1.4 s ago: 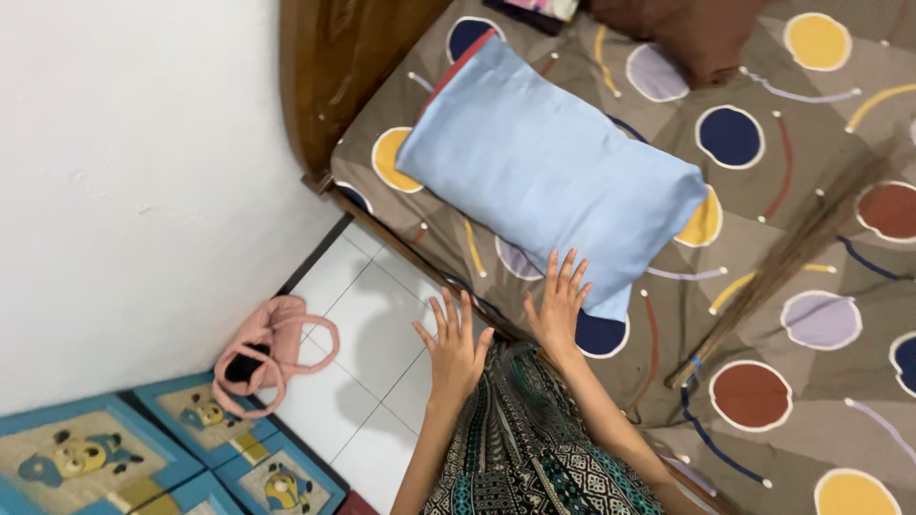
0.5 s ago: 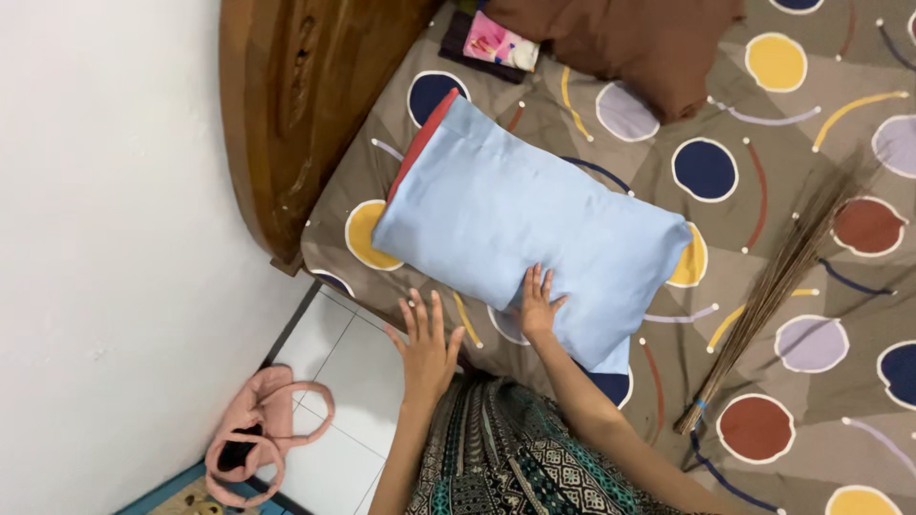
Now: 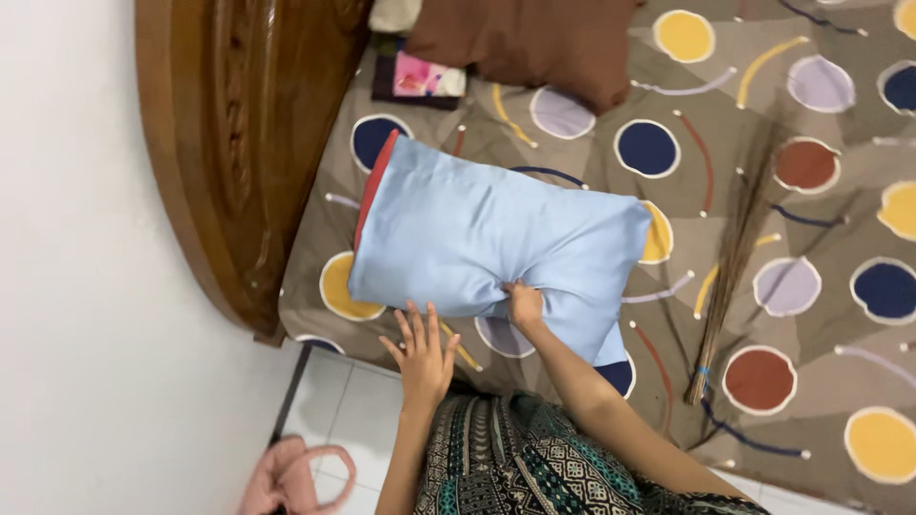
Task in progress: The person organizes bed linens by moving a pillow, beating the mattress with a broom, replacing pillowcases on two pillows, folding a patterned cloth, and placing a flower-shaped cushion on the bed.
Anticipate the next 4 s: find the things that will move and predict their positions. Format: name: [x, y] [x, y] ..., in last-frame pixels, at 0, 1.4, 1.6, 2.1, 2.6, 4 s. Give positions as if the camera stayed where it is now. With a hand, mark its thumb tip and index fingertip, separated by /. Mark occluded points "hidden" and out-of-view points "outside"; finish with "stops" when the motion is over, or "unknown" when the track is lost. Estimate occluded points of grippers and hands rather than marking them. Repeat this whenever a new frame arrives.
light blue pillow with red edge: [498, 243] [906, 379] outside [883, 357] stops
brown stick broom: [737, 250] [737, 250] [737, 250] [725, 259] [714, 268] [484, 337]
left hand: [456, 337]/[429, 305] [910, 346]/outside outside [849, 384]/[890, 363] [720, 378]/[726, 340] [549, 456]/[525, 426]
right hand: [512, 292]/[501, 285] outside outside [817, 386]/[820, 375] [703, 361]/[720, 355] [593, 427]/[591, 421]

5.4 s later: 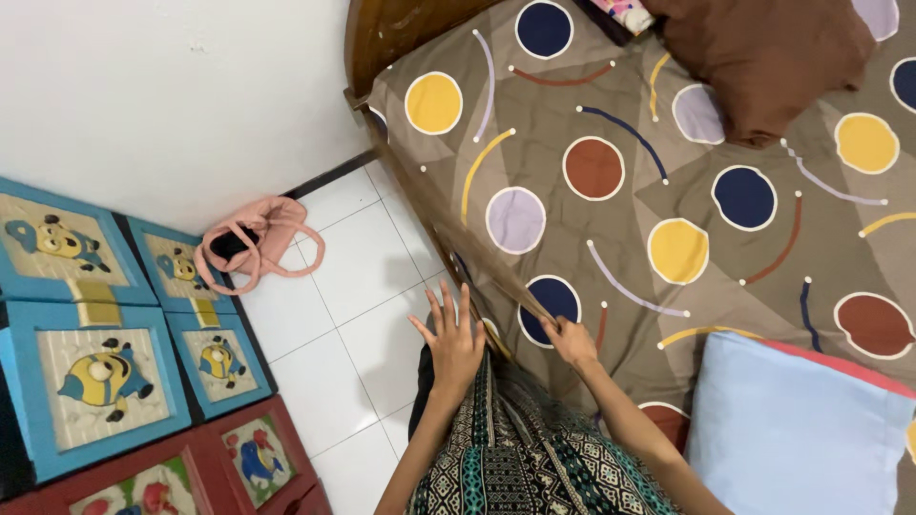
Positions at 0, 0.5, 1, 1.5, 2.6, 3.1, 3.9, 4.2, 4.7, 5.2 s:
brown stick broom: [465, 240] [530, 231] [597, 267] [501, 284] [526, 245] [517, 196] [444, 233] [496, 170] [487, 190] [512, 187]
left hand: [481, 321]/[463, 285] [498, 334]/[487, 295] [503, 363]/[500, 322] [507, 374]/[508, 335] [481, 364]/[474, 324] [473, 352]/[461, 312] [464, 338]/[445, 302] [468, 341]/[449, 306] [465, 339]/[443, 303] [448, 327]/[427, 295]
right hand: [544, 315]/[555, 324] [554, 335]/[563, 350] [584, 367]/[588, 375] [570, 396]/[586, 407] [543, 341]/[550, 360] [546, 311]/[554, 327] [523, 321]/[542, 324] [531, 272]/[545, 286] [555, 294]/[576, 306] [554, 300]/[567, 324]

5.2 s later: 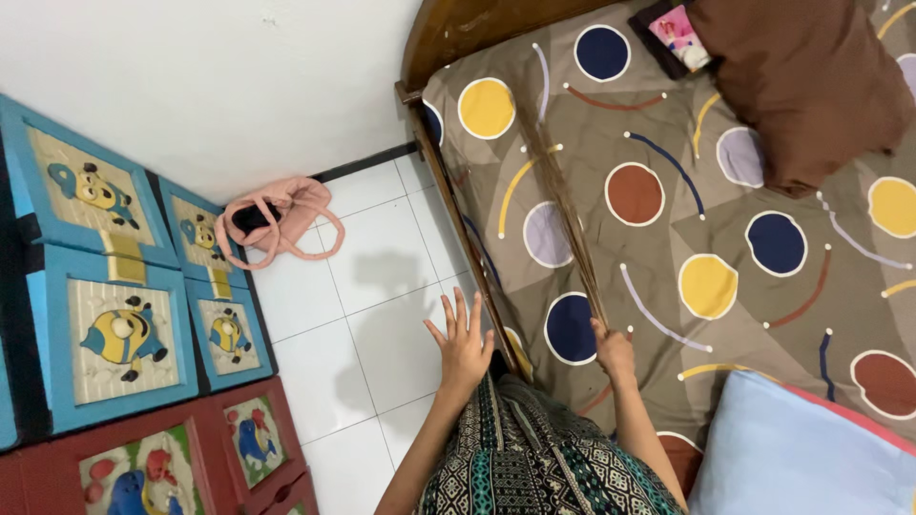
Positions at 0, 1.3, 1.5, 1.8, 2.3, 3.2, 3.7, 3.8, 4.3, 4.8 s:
brown stick broom: [561, 200] [577, 207] [522, 213] [548, 218] [707, 335] [567, 309] [605, 278] [585, 294] [636, 367] [595, 423]
left hand: [491, 329]/[476, 294] [388, 251]/[390, 213] [409, 261]/[416, 223] [462, 284]/[472, 244] [519, 334]/[530, 293] [541, 354]/[547, 314] [518, 364]/[513, 323] [515, 370]/[512, 328] [501, 423]/[502, 380] [504, 508]/[514, 463]
right hand: [591, 317]/[598, 343] [517, 304]/[511, 332] [504, 297]/[509, 320] [520, 337]/[527, 355] [629, 403]/[607, 421] [592, 414]/[599, 425] [591, 399]/[595, 415] [584, 415]/[596, 428] [580, 484]/[583, 485] outside

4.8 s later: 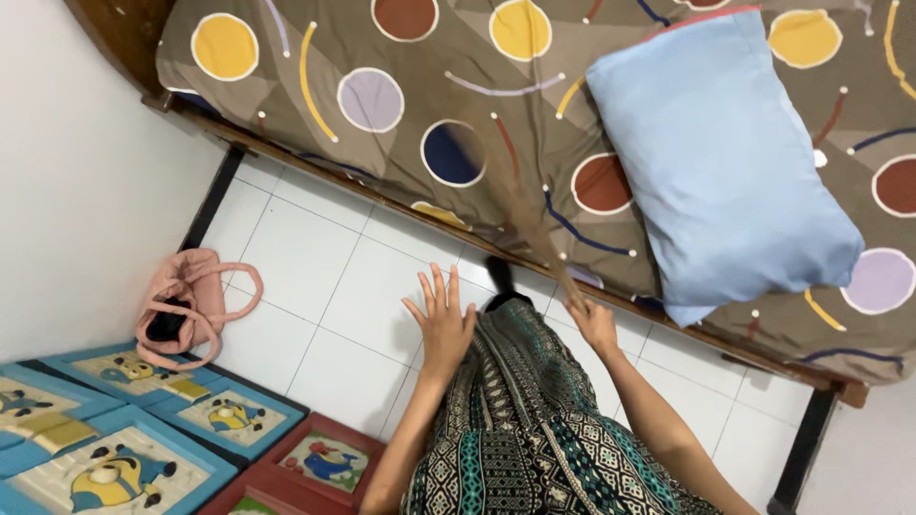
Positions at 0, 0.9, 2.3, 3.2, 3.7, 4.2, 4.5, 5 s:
brown stick broom: [512, 200] [461, 237] [382, 236] [351, 150] [410, 66] [426, 70] stops
left hand: [474, 305]/[451, 268] [504, 296]/[476, 263] [439, 314]/[406, 286] [398, 192]/[361, 166] [424, 180]/[391, 151] [483, 139]/[470, 96] [522, 141]/[528, 95] [562, 177]/[592, 135]
right hand: [560, 306]/[573, 304] [557, 293]/[569, 287] [507, 283]/[512, 270] [475, 201]/[479, 190] [488, 158]/[497, 151] [534, 161]/[544, 134] [561, 185]/[582, 164] [569, 242]/[596, 234]

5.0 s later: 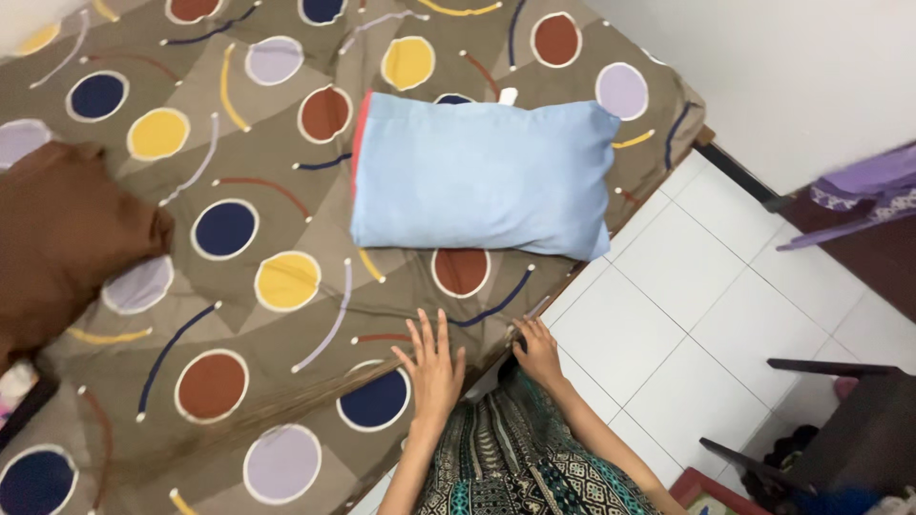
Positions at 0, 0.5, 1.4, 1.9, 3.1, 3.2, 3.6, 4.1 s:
light blue pillow with red edge: [484, 176] [484, 176] [490, 154] [648, 174] outside outside outside outside
left hand: [462, 350]/[438, 313] [517, 271]/[494, 236] [542, 238]/[512, 191] [571, 230]/[567, 190] [787, 351]/[842, 333] [827, 358]/[878, 336] [915, 374]/outside outside
right hand: [513, 344]/[515, 316] [561, 250]/[573, 214] [579, 161]/[575, 162] [708, 219]/[721, 199] outside outside outside outside

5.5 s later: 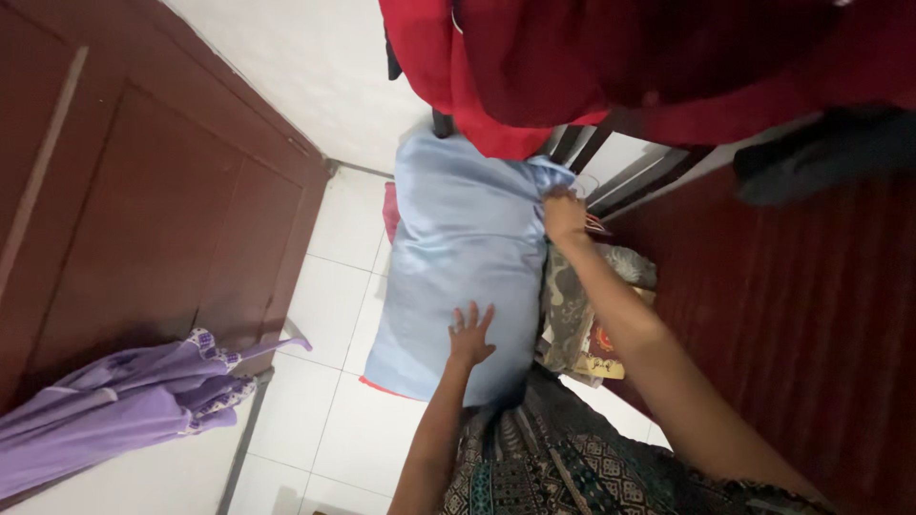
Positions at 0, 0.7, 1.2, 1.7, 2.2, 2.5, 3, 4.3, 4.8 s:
left hand: [496, 348]/[492, 299] [483, 362]/[483, 322] [470, 381]/[448, 346] outside outside outside outside outside outside
right hand: [548, 201]/[550, 194] [541, 243]/[553, 250] [479, 308]/[474, 268] [407, 478]/[361, 477] outside outside outside outside outside

